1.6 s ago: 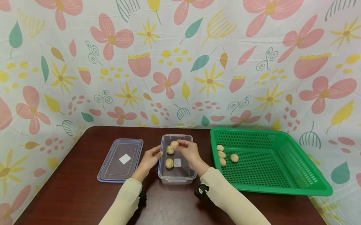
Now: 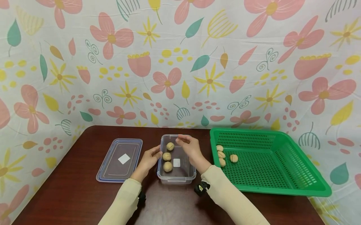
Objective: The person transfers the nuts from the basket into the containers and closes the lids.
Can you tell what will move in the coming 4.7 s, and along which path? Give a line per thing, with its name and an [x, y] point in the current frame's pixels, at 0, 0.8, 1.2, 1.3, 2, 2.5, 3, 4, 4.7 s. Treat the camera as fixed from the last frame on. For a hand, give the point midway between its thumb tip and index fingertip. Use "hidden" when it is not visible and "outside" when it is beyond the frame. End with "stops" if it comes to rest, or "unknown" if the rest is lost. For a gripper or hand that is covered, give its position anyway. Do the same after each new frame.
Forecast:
right hand: [183, 138] [198, 123] [214, 119] [217, 119] [237, 124] [241, 130] [241, 139] [239, 156] [238, 158]

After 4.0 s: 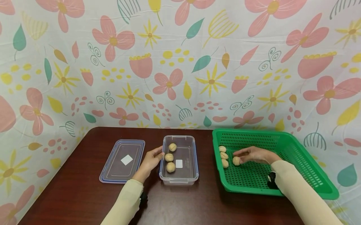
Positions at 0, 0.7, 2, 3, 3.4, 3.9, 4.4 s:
walnut: [237, 161] [236, 161] [232, 143] [224, 131] [218, 129] [201, 130] [184, 138]
right hand: [242, 157] [241, 159] [239, 141] [232, 129] [225, 128] [208, 130] [191, 138]

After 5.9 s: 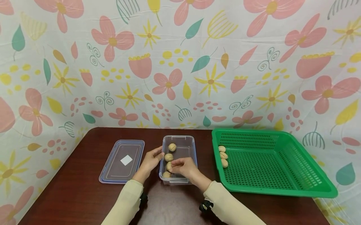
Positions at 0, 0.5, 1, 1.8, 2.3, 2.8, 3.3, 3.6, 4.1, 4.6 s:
right hand: [176, 167] [177, 156] [181, 142] [207, 121] [224, 121] [232, 127] [232, 138] [231, 143] [226, 148] [226, 150]

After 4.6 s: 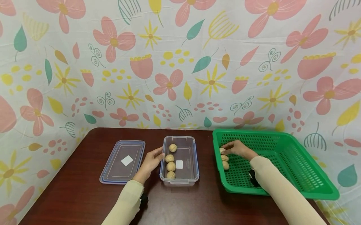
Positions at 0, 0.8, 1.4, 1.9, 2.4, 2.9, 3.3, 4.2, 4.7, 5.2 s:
walnut: [222, 151] [225, 143] [223, 136] [216, 130] [206, 128] [192, 131] [183, 135] [177, 148] [178, 152] [177, 154]
right hand: [226, 150] [231, 142] [229, 135] [223, 129] [213, 127] [199, 130] [190, 134] [183, 146] [184, 151] [184, 150]

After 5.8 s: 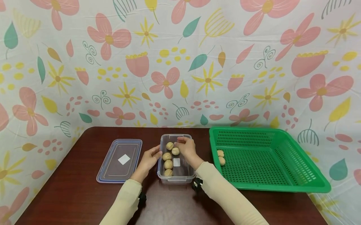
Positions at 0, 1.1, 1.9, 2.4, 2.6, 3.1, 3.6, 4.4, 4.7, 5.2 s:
walnut: [221, 153] [221, 153] [221, 153] [221, 153] [221, 153] [221, 153] [221, 153] [220, 151] [220, 148] [220, 143]
right hand: [182, 141] [200, 118] [223, 124] [227, 134] [226, 138] [227, 150] [225, 153] [225, 151] [225, 148] [226, 142]

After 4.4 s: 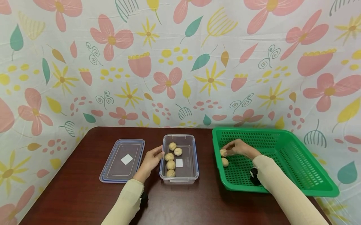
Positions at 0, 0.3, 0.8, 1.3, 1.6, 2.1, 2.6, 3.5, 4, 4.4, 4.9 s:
walnut: [223, 153] [222, 149] [223, 144] [224, 140] [224, 136] [219, 131] [206, 129] [182, 135] [176, 143] [175, 150] [175, 154]
right hand: [229, 152] [228, 148] [229, 142] [231, 138] [230, 134] [226, 130] [215, 128] [190, 134] [183, 142] [181, 150] [181, 154]

